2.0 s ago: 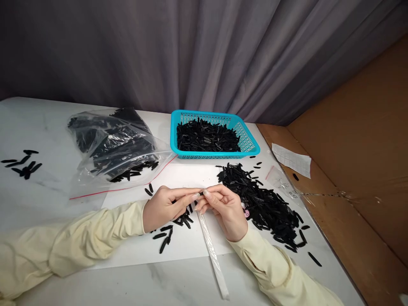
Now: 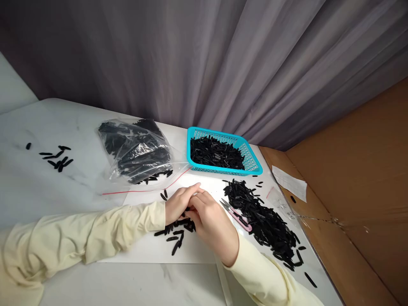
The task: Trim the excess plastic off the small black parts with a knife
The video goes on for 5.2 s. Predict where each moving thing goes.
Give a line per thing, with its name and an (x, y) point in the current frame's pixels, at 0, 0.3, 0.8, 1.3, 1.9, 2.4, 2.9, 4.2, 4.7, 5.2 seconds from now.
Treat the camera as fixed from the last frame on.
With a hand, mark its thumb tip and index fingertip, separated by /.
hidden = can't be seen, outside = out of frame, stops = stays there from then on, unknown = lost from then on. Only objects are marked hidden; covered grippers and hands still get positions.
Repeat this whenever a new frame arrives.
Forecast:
handful of black plastic parts: hidden hidden hidden hidden (189, 208) (189, 207) (188, 207) (188, 206) (188, 205) (186, 199)
left hand: (200, 183)/(207, 200) (205, 187)/(202, 211) (203, 184)/(211, 204) (209, 197)/(212, 201) (208, 209)/(212, 207) (207, 207)/(211, 205) (206, 206)/(210, 203) (205, 204)/(211, 202) (206, 203)/(211, 201) (203, 188)/(207, 183)
right hand: (194, 210)/(186, 212) (200, 215)/(192, 216) (204, 209)/(190, 207) (215, 201)/(212, 215) (221, 199)/(210, 213) (219, 204)/(213, 209) (218, 204)/(214, 207) (218, 205)/(212, 208) (218, 206)/(212, 206) (223, 163)/(224, 154)

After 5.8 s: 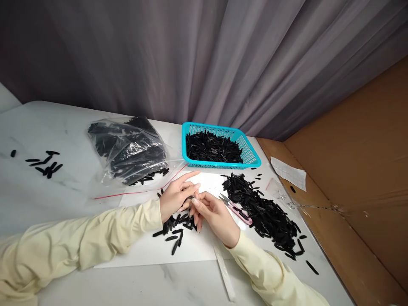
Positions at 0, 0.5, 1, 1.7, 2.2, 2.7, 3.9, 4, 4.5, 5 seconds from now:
small black plastic part: (193, 198) (210, 197) (209, 204) (210, 206) (211, 208) (212, 208) hidden hidden hidden hidden
handful of black plastic parts: hidden hidden (188, 202) (189, 208) (189, 211) (189, 210) (182, 209) stops
left hand: (201, 184)/(201, 172) (202, 191)/(206, 192) (206, 201)/(214, 203) (210, 210)/(207, 220) (209, 213)/(213, 214) (210, 210)/(214, 221) (198, 184)/(207, 180) (198, 185)/(208, 183) (198, 180)/(211, 190) (198, 180)/(210, 193)
right hand: (192, 197)/(193, 205) (212, 195)/(211, 209) (207, 208)/(205, 216) (214, 199)/(201, 213) (216, 201)/(200, 216) (218, 203)/(204, 218) (193, 208)/(187, 201) (193, 207)/(187, 200) (205, 203)/(191, 198) (198, 212)/(188, 200)

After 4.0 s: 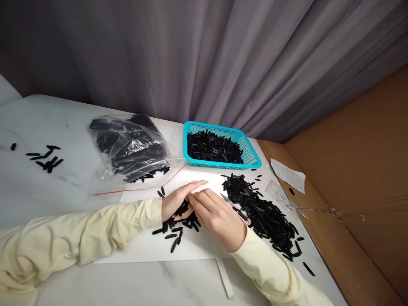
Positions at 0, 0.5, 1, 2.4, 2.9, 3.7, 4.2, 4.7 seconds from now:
handful of black plastic parts: (182, 207) (183, 207) (183, 207) hidden hidden hidden hidden (187, 214)
left hand: (198, 185)/(209, 182) (199, 179)/(211, 190) (199, 180)/(210, 193) (212, 204)/(216, 195) (211, 198)/(216, 195) (209, 200)/(214, 191) stops
right hand: (194, 206)/(188, 199) (205, 202)/(191, 197) (199, 211)/(188, 199) (212, 214)/(212, 207) (211, 209)/(216, 212) (214, 203)/(208, 215) (214, 205)/(209, 216) (214, 206)/(211, 216)

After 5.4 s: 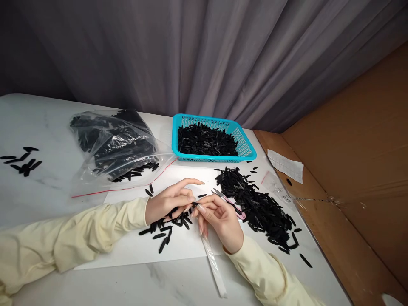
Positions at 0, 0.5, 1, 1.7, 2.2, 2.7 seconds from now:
small black plastic part: (196, 205) (209, 185) hidden hidden hidden hidden
small black plastic part: hidden hidden hidden (193, 206) (193, 206) (203, 204)
handful of black plastic parts: (173, 211) (172, 206) (168, 202) hidden hidden hidden
left hand: (196, 197)/(204, 184) (193, 186)/(202, 181) (187, 175)/(199, 186) (197, 194)/(204, 190) stops
right hand: (200, 205)/(200, 207) (214, 184)/(214, 184) (166, 207)/(171, 206) (199, 204)/(199, 210) (194, 212)/(195, 208) (196, 206)/(204, 202)

